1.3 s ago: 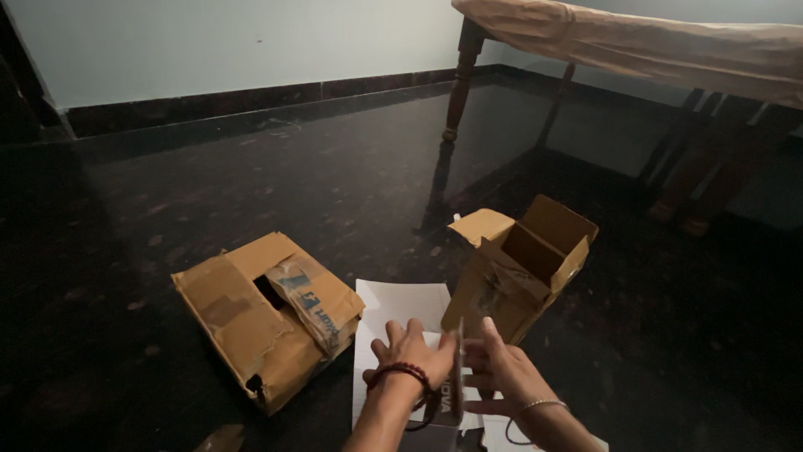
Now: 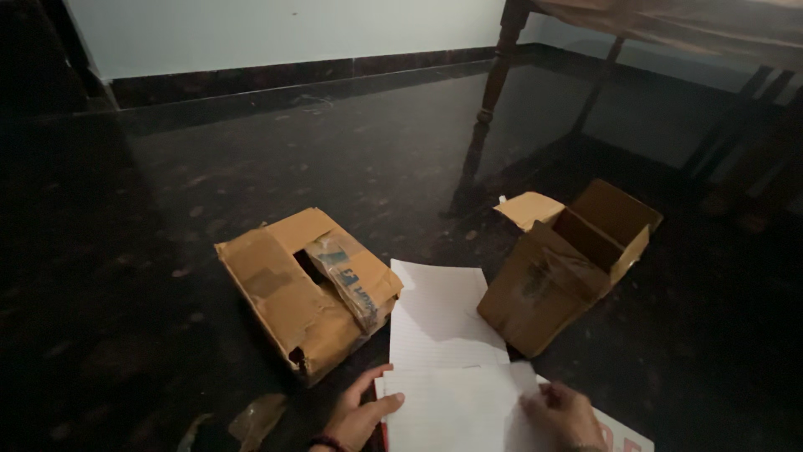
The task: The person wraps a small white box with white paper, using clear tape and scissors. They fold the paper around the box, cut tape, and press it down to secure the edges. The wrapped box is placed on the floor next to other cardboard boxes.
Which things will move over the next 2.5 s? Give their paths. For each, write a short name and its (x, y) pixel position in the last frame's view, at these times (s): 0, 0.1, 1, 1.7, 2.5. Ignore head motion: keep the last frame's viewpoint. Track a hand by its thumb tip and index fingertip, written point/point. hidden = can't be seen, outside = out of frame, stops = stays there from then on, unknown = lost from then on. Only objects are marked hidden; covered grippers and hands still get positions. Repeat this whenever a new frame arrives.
left hand: (399, 401)/(397, 373) (396, 412)/(390, 375) (396, 407)/(385, 373) (394, 440)/(377, 376) (396, 438)/(380, 376)
right hand: (526, 397)/(538, 396) (534, 383)/(539, 379) (518, 372)/(518, 371) (518, 386)/(521, 380) (507, 392)/(514, 351)

